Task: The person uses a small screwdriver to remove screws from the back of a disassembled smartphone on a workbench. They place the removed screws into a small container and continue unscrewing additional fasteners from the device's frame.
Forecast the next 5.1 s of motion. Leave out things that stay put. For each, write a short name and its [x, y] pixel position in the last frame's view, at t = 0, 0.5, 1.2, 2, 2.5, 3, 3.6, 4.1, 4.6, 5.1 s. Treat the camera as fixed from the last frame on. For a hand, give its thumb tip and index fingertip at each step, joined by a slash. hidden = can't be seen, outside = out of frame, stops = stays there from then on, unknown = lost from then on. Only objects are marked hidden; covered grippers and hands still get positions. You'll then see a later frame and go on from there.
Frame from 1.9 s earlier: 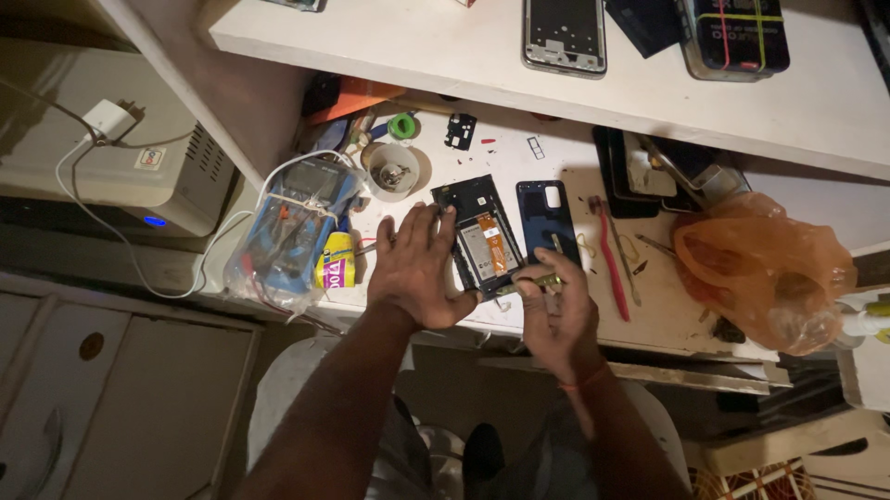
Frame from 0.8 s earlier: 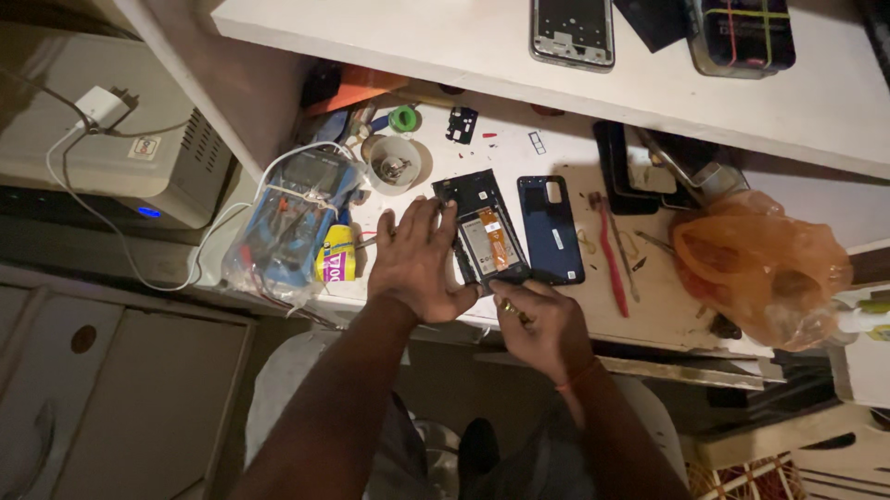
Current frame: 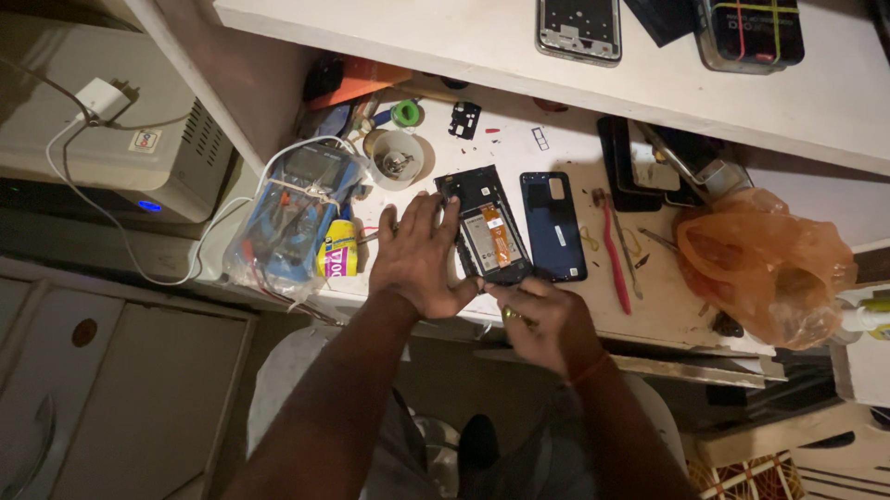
small yellow-green screwdriver: [510, 314] [508, 316] [522, 298] [514, 303] [510, 302] [510, 300] [511, 292] [507, 302] [563, 285] [573, 282]
right hand: [512, 307]/[492, 286] [516, 312]/[492, 288] [507, 295]/[506, 277] [499, 293]/[490, 280] [494, 297]/[487, 281] [491, 297]/[486, 284] [490, 293]/[490, 285] [488, 296]/[486, 285] [543, 271]/[531, 288] [543, 272]/[569, 252]

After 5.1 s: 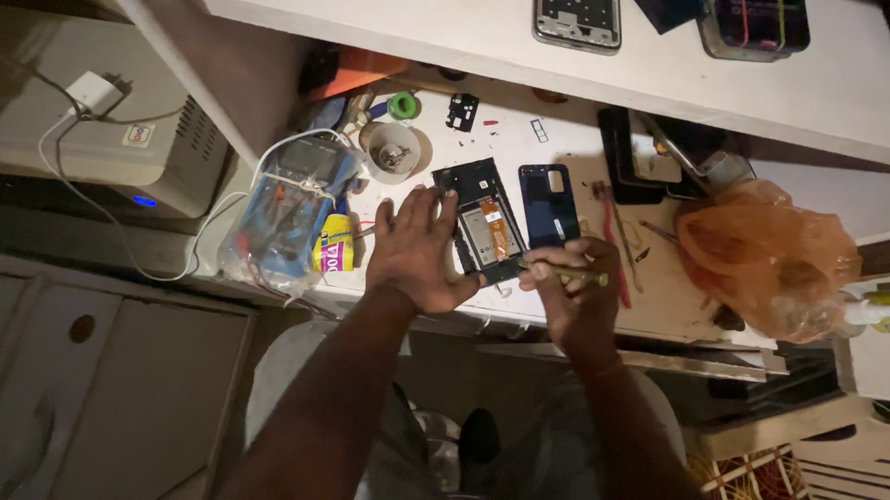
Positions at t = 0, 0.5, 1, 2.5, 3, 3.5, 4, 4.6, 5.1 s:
small yellow-green screwdriver: [573, 275] [545, 270] [536, 271] hidden hidden hidden hidden hidden hidden
right hand: [543, 265]/[569, 244] [523, 272]/[569, 223] [513, 274]/[556, 226] [489, 275]/[490, 233] [488, 269]/[489, 238] [493, 282]/[477, 257] [488, 279]/[475, 253] [481, 285]/[476, 244] [487, 286]/[482, 261]

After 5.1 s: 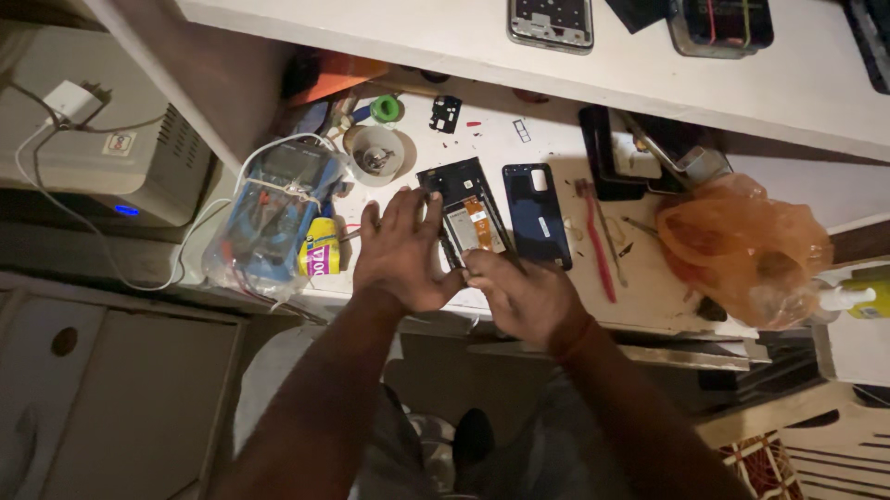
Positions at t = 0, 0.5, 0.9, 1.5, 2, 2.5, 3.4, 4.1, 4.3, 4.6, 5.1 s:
small yellow-green screwdriver: hidden hidden hidden hidden [566, 148] [553, 181] [526, 252] [504, 263] [506, 265] [510, 270] [490, 290]
left hand: [459, 278]/[430, 195] [462, 282]/[431, 195] [460, 276]/[432, 192] [441, 235]/[419, 189] [440, 233]/[419, 189] [439, 231]/[418, 188] [468, 257]/[418, 187] [462, 258]/[417, 190] stops
right hand: [477, 282]/[472, 257] [466, 283]/[470, 243] [465, 277]/[477, 240] [611, 163]/[630, 139] [567, 144]/[561, 145] [584, 143]/[581, 156] [513, 253]/[512, 248] [491, 262]/[489, 251] [492, 266]/[488, 256] [490, 272]/[494, 268] [489, 296]/[481, 271]

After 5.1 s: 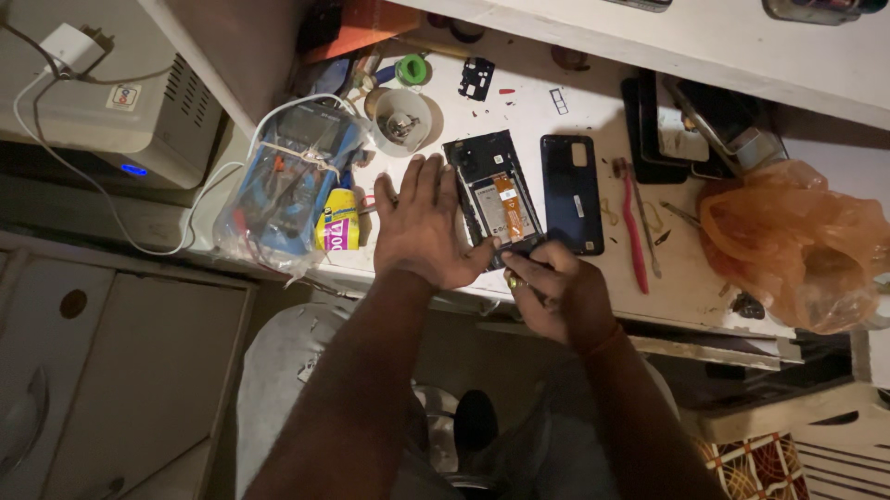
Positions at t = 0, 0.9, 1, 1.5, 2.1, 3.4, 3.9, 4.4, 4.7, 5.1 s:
small yellow-green screwdriver: [516, 281] [528, 273] [538, 273] [611, 236] [578, 248] [567, 246] [554, 240] [557, 232] [559, 229] [557, 237]
right hand: [515, 286]/[508, 259] [516, 271]/[515, 246] [529, 272]/[520, 245] [601, 232]/[597, 227] [572, 238]/[592, 216] [564, 238]/[583, 214] [536, 236]/[552, 206] [531, 238]/[544, 189] [528, 220]/[534, 189] [539, 231]/[543, 194]

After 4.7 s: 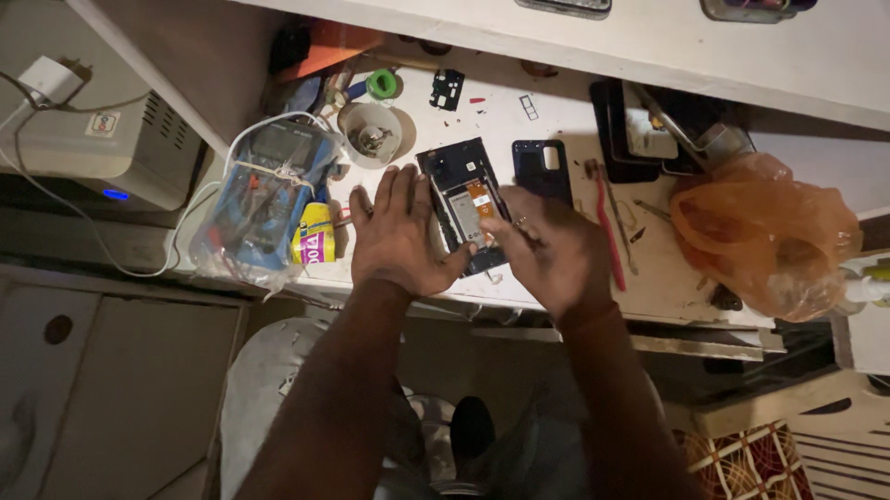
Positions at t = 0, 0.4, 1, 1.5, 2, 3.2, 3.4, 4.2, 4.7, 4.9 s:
small yellow-green screwdriver: [526, 232] [523, 240] [517, 237] [527, 245] [518, 241] [551, 224] [654, 208] [576, 102] [497, 127] [459, 149]
right hand: [495, 225]/[500, 194] [506, 235]/[507, 199] [500, 238]/[496, 193] [500, 237]/[526, 190] [496, 239]/[507, 196] [535, 220]/[579, 176] [646, 205]/[703, 179] [559, 111]/[569, 117] [491, 129]/[499, 136] [449, 160]/[457, 157]

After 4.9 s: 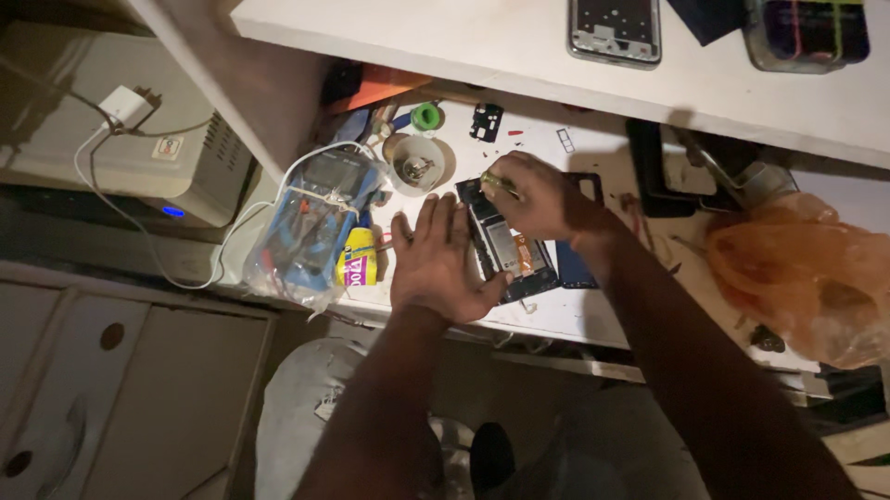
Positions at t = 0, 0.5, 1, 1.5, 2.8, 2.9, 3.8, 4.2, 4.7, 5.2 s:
small yellow-green screwdriver: [499, 183] [488, 189] [484, 188] [483, 191] [526, 160] [528, 161] [503, 174] [503, 174] [486, 172] [473, 172]
right hand: [489, 194]/[497, 191] [478, 202]/[480, 195] [475, 204]/[473, 196] [473, 206]/[469, 201] [519, 166]/[546, 114] [518, 162]/[536, 114] [494, 176]/[504, 135] [493, 175]/[504, 135] [476, 186]/[472, 137] [459, 176]/[446, 150]

